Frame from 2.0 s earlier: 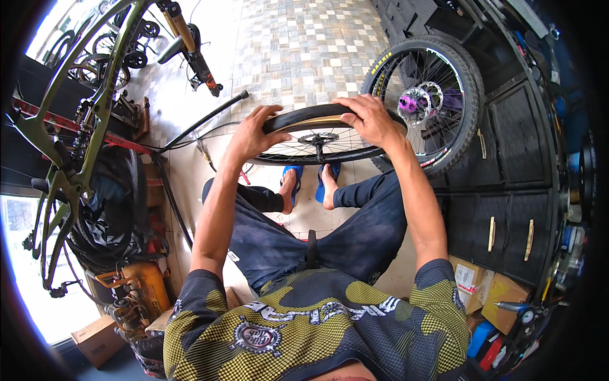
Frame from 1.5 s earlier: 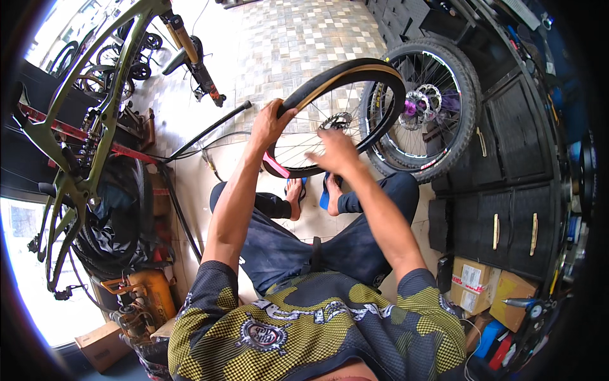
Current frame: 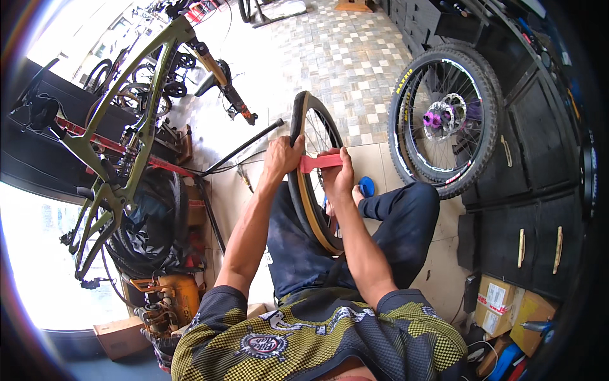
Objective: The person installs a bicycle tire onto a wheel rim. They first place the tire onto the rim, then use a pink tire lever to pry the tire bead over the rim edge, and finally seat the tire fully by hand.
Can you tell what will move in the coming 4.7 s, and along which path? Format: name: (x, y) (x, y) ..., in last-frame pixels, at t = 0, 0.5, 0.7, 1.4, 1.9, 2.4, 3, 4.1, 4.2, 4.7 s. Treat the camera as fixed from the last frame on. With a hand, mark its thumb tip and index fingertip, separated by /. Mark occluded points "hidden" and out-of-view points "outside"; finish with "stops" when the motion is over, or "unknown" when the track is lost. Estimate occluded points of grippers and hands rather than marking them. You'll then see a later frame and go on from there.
black spoked bicycle wheel: (319, 173) (318, 164) (317, 163) (321, 161) (324, 150) (322, 136) (319, 142) (318, 162) (318, 162) (312, 166)
black tire with tan sidewalls: (312, 173) (310, 164) (310, 163) (313, 161) (315, 150) (313, 136) (311, 142) (310, 162) (309, 162) (302, 166)
pink tire lever: (321, 162) (325, 169) (321, 169) (320, 181) (340, 100) (338, 97) (330, 102) (310, 105) (309, 105) (302, 108)
left hand: (302, 137)/(287, 151) (294, 143)/(298, 157) (292, 143)/(294, 158) (299, 141)/(293, 161) (293, 152)/(288, 171) (300, 149)/(295, 165) (297, 152)/(294, 169) (299, 109)/(281, 124) (298, 109)/(282, 124) (282, 114)/(275, 132)
right hand: (342, 148)/(332, 150) (352, 153)/(339, 163) (347, 149)/(336, 167) (357, 149)/(345, 174) (348, 88)/(343, 94) (345, 86)/(343, 92) (337, 89)/(337, 94) (315, 90)/(315, 98) (316, 91)/(315, 99) (308, 93)/(306, 103)

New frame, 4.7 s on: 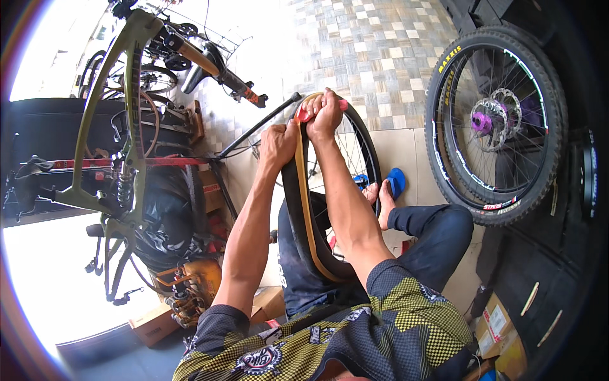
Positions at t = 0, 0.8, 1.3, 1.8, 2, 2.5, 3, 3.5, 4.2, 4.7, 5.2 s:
black spoked bicycle wheel: (333, 189) (331, 194) (336, 192) (337, 198) (339, 197) (346, 197) (343, 187) (351, 195) (347, 213) (350, 210) (359, 183)
black tire with tan sidewalls: (321, 189) (320, 194) (325, 192) (325, 198) (329, 197) (337, 197) (332, 191) (338, 195) (344, 213) (347, 210) (355, 183)
pink tire lever: (321, 110) (324, 130) (327, 157) (328, 153) (329, 153) (347, 158) (332, 236) (383, 226) (403, 261) (402, 259) (446, 260)
left hand: (294, 120)/(286, 141) (297, 126)/(300, 143) (308, 122)/(309, 139) (309, 122)/(293, 146) (312, 111)/(298, 130) (330, 109)/(316, 127) (309, 102)/(301, 119) (306, 131)/(318, 145) (355, 213)/(345, 211) (370, 222)/(335, 194) (371, 163)/(343, 143)
right hand: (328, 87)/(326, 103) (342, 103)/(341, 122) (356, 128)/(356, 152) (351, 128)/(349, 148) (354, 128)/(353, 148) (377, 134)/(376, 156) (354, 199)/(355, 221) (420, 191)/(412, 213) (444, 232)/(433, 248) (436, 227)/(425, 242) (444, 239)/(453, 227)

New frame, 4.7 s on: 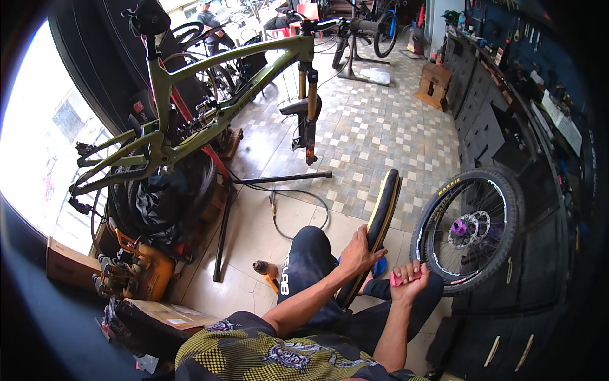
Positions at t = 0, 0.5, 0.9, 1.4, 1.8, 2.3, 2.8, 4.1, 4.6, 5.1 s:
black spoked bicycle wheel: (372, 238) (377, 230) (386, 230) (391, 228) (388, 222) (384, 225) (387, 227) (386, 214) stops
black tire with tan sidewalls: (370, 238) (374, 229) (384, 226) (387, 224) (382, 219) (379, 223) (384, 226) (390, 213) (399, 214) (393, 214)
pink tire lever: (402, 278) (427, 297) (546, 297) hidden hidden hidden hidden hidden hidden hidden
left hand: (385, 249)/(365, 225) (392, 216)/(377, 200) (398, 196)/(384, 180) (403, 190)/(391, 165) (401, 187)/(390, 165) (395, 197)/(381, 180) (390, 194)/(380, 185) (304, 244)/(287, 231) stops
right hand: (427, 263)/(418, 273) (426, 284)/(431, 279) (538, 302)/(546, 291) unknown

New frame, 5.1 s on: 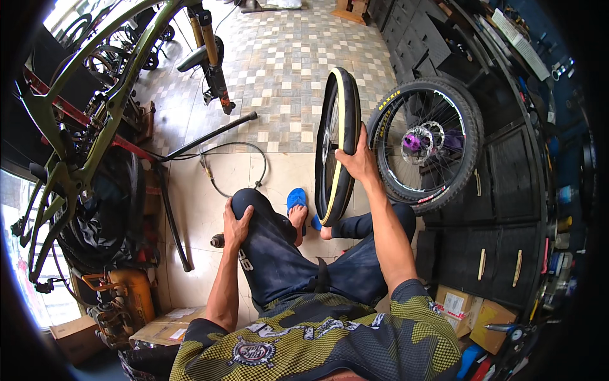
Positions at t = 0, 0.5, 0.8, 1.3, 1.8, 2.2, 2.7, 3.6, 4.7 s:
black spoked bicycle wheel: (333, 147) (328, 148) (330, 143) (332, 171) (332, 198) (325, 202) (321, 203) (318, 198) (319, 188)
black tire with tan sidewalls: (339, 147) (330, 148) (330, 143) (336, 156) (334, 184) (327, 190) (321, 195) (319, 189) (320, 179)
left hand: (251, 207)/(229, 197) (251, 206)/(229, 197) (258, 205)/(232, 189) (277, 139)/(264, 130) (305, 170)/(288, 156) (297, 182)/(284, 166) (287, 181)/(289, 165) (318, 186)/(308, 170) (322, 168)/(311, 164)
right hand: (339, 152)/(365, 122) (319, 148)/(340, 131) (322, 127)/(340, 118) (379, 125)/(358, 118) (383, 203)/(380, 201) (352, 200)/(360, 166) (312, 200)/(318, 179) (338, 184)/(342, 171) (335, 168)/(343, 165)

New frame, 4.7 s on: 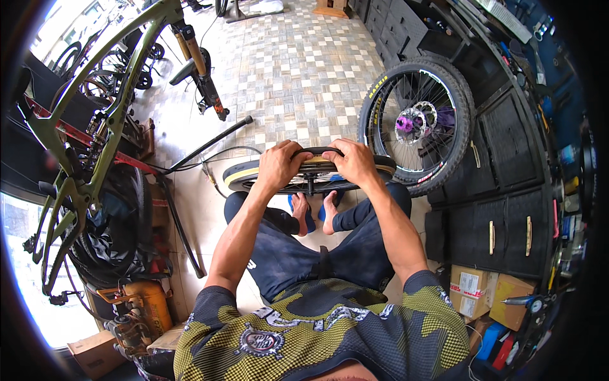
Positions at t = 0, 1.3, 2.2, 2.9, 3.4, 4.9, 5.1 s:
black spoked bicycle wheel: (310, 174) (315, 171) (320, 182) (308, 172) (310, 168) (319, 175) (316, 175)
left hand: (310, 155)/(300, 152) (329, 136)/(317, 142) (334, 154)/(319, 159) (337, 150)/(324, 159) (336, 150)/(323, 155) (346, 161)/(328, 165) (348, 163)/(331, 166)
right hand: (323, 154)/(331, 149) (333, 135)/(342, 139) (337, 159)/(343, 157) (343, 153)/(353, 156) (339, 153)/(347, 155) (352, 161)/(364, 164) (352, 163)/(359, 165)

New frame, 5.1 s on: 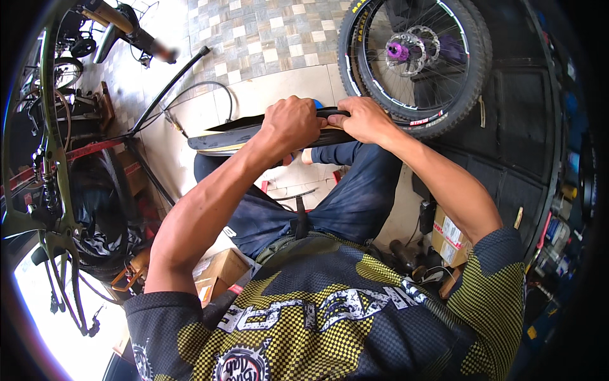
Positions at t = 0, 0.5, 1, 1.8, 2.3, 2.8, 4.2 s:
black spoked bicycle wheel: (284, 138) (290, 134) (284, 126) (277, 129) (282, 129) (281, 99) (197, 89)
black tire with tan sidewalls: (282, 135) (288, 132) (284, 131) (273, 111) (279, 106) (277, 72) (376, 81)
left hand: (325, 122)/(302, 124) (326, 126)/(303, 129) (316, 134)/(299, 137) (250, 132)/(242, 142) (302, 136)/(298, 126) (280, 82)/(279, 71) (180, 65)/(167, 57)
right hand: (330, 118)/(339, 117) (325, 120)/(336, 127) (299, 124)/(308, 130) (303, 100)/(301, 79) (300, 100)/(306, 73) (298, 59)/(319, 32) (415, 39)/(431, 35)

